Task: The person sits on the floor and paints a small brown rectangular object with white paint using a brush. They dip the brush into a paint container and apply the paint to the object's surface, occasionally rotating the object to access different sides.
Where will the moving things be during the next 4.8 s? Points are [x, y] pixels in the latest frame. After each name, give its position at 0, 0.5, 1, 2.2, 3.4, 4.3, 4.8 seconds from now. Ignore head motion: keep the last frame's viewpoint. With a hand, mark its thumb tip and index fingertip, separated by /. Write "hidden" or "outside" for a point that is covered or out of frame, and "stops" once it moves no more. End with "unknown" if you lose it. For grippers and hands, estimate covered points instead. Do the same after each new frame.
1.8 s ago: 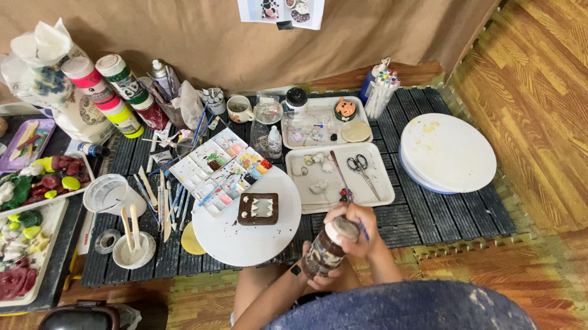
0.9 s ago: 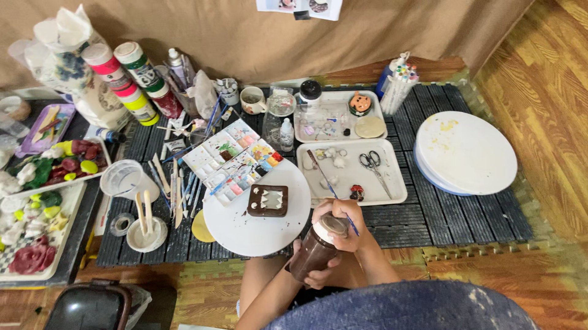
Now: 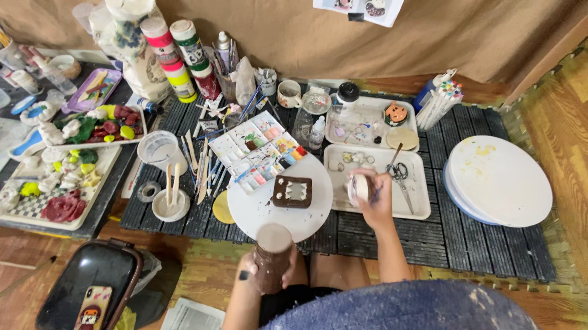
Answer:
brown paint bottle: [272, 259] [251, 215] [246, 209] [247, 209] [250, 205] stops
white bottle cap: [359, 189] [327, 183] [324, 189] [311, 182] stops
blue-handled paintbrush: [390, 167] [354, 180] [358, 189] [332, 206] [274, 200] [303, 136] [277, 131]
left hand: [251, 277]/[287, 263] [271, 219]/[243, 200] [266, 217]/[231, 193] [243, 210]/[242, 202] [246, 179]/[248, 182] [245, 185]/[246, 190] [244, 192]/[244, 195]
right hand: [352, 193]/[373, 186] [323, 186]/[343, 181] [329, 196]/[344, 193] [331, 209]/[330, 204] [281, 198]/[278, 196] [317, 132]/[315, 131] [288, 126]/[285, 127]

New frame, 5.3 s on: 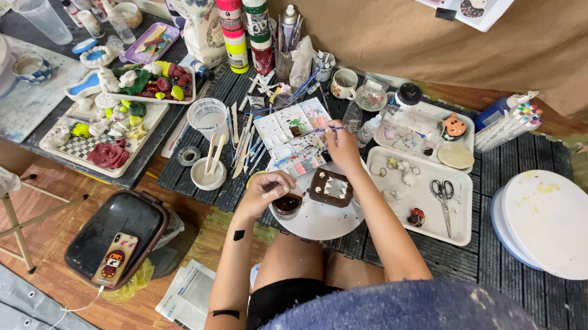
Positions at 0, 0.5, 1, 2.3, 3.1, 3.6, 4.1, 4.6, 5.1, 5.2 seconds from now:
blue-handled paintbrush: [319, 131] [312, 140] [341, 131] [324, 209] [356, 143] [304, 138] [300, 152] [304, 143] [299, 150] [300, 154]
right hand: [328, 130]/[327, 127] [318, 146]/[318, 141] [359, 131]/[353, 129] [342, 208]/[334, 208] [375, 141]/[372, 141] [307, 140]/[313, 136] [305, 160]/[306, 156] [308, 148]/[312, 145] [303, 162]/[308, 158] [303, 166]/[308, 161]

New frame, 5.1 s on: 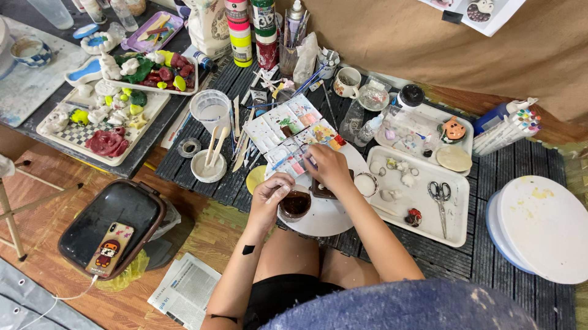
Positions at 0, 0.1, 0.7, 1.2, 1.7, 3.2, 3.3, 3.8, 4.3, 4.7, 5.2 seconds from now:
brown paint bottle: [294, 204] [294, 204] [294, 205] [296, 206] [294, 205] [294, 209] [294, 209] [301, 211] [290, 210] [312, 220] [381, 259]
white bottle cap: [366, 184] [366, 184] [366, 184] [366, 184] [366, 184] [366, 184] [366, 184] [369, 191] [337, 202] [330, 219] [419, 268]
blue-handled paintbrush: [301, 148] [303, 152] [306, 143] [306, 141] [305, 141] [354, 180] [355, 186] [297, 185] [262, 194] [315, 206] [393, 222]
left hand: [288, 189]/[290, 190] [288, 188]/[290, 190] [288, 190]/[290, 190] [294, 200]/[294, 199] [296, 212]/[299, 195] [347, 217]/[353, 199] [355, 216]/[364, 203] [296, 208]/[299, 212] [306, 223]/[279, 196] [315, 234]/[303, 202] [367, 277]/[375, 236]
right hand: [305, 159]/[310, 156] [304, 163]/[310, 159] [314, 148]/[321, 147] [312, 148]/[318, 145] [311, 148]/[316, 144] [372, 208]/[370, 205] [370, 216]/[368, 215] [358, 205]/[383, 182] [329, 220]/[346, 183] [322, 237]/[331, 200] [408, 288]/[408, 245]

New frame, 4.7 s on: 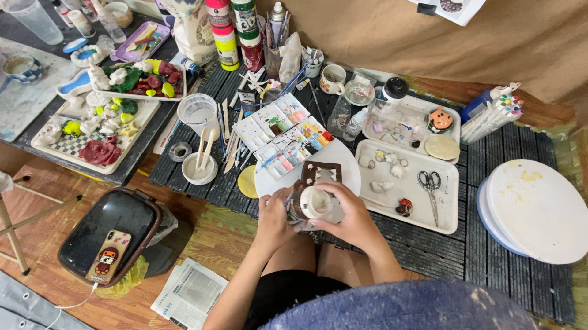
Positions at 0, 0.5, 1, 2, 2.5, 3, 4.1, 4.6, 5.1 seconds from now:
brown paint bottle: [301, 207] [370, 239] [407, 251] [396, 249] [404, 255] [400, 251] [445, 246] [443, 235] [443, 235]
white bottle cap: [315, 202] [398, 243] [433, 256] [413, 253] [421, 259] [417, 250] [457, 248] [457, 242] [457, 242]
blue-handled paintbrush: [305, 193] [381, 204] [427, 223] [417, 226] [420, 236] [411, 229] [365, 208] [317, 185] [262, 140]
left hand: [306, 221]/[292, 190] [359, 259]/[364, 219] [396, 263]/[407, 227] [381, 259]/[393, 228] [391, 266]/[409, 234] [394, 261]/[396, 235] [358, 221]/[361, 229] [318, 198]/[328, 194] [254, 159]/[253, 147]
right hand: [311, 222]/[318, 185] [398, 265]/[395, 224] [430, 262]/[441, 238] [412, 246]/[421, 236] [423, 250]/[428, 240] [418, 247]/[423, 239] [437, 249]/[464, 234] [330, 217]/[328, 211] [349, 124]/[362, 111]

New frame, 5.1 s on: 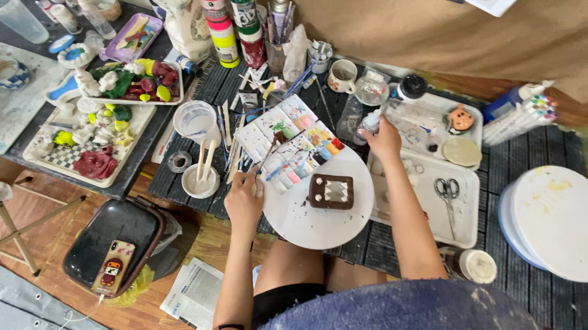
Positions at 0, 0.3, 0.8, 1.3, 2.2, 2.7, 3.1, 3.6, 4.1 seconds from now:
blue-handled paintbrush: [266, 158] [267, 153] [268, 149] [267, 150] [268, 151] [267, 152] [267, 153] [273, 157] [341, 216]
small clear dropper bottle: [369, 125] [364, 94] [294, 125] [292, 127] [290, 129] [292, 120] [371, 102] [365, 130] [365, 130]
left hand: [258, 179]/[256, 166] [261, 172]/[258, 160] [263, 167]/[259, 154] [263, 166]/[260, 154] [264, 165]/[261, 155] [263, 166]/[260, 155] [258, 173]/[259, 166] [264, 178]/[266, 174] [341, 226]/[351, 227]
right hand: [360, 132]/[375, 116] [359, 109]/[368, 77] [301, 138]/[277, 114] [303, 141]/[281, 119] [301, 141]/[277, 120] [297, 134]/[286, 104] [359, 104]/[373, 90] [368, 117]/[400, 102] [345, 240]/[345, 236]

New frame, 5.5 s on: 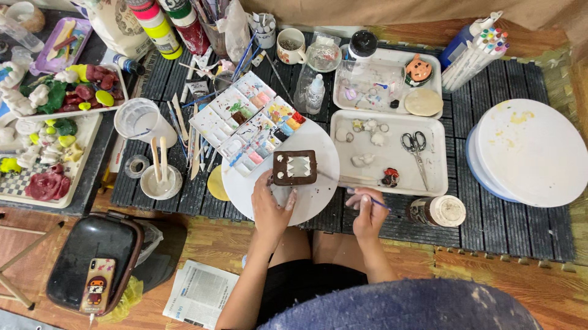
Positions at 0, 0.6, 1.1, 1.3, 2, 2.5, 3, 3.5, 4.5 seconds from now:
blue-handled paintbrush: [354, 191] [355, 198] [353, 196] [345, 182] [343, 190] [356, 175] [358, 172] [360, 175] [359, 169]
right hand: [365, 195]/[359, 192] [366, 201]/[359, 197] [364, 200]/[357, 196] [353, 189]/[349, 184] [352, 193]/[346, 190] [372, 173]/[365, 173] [373, 172]/[366, 172] [375, 171]/[367, 172] [373, 165]/[366, 166]

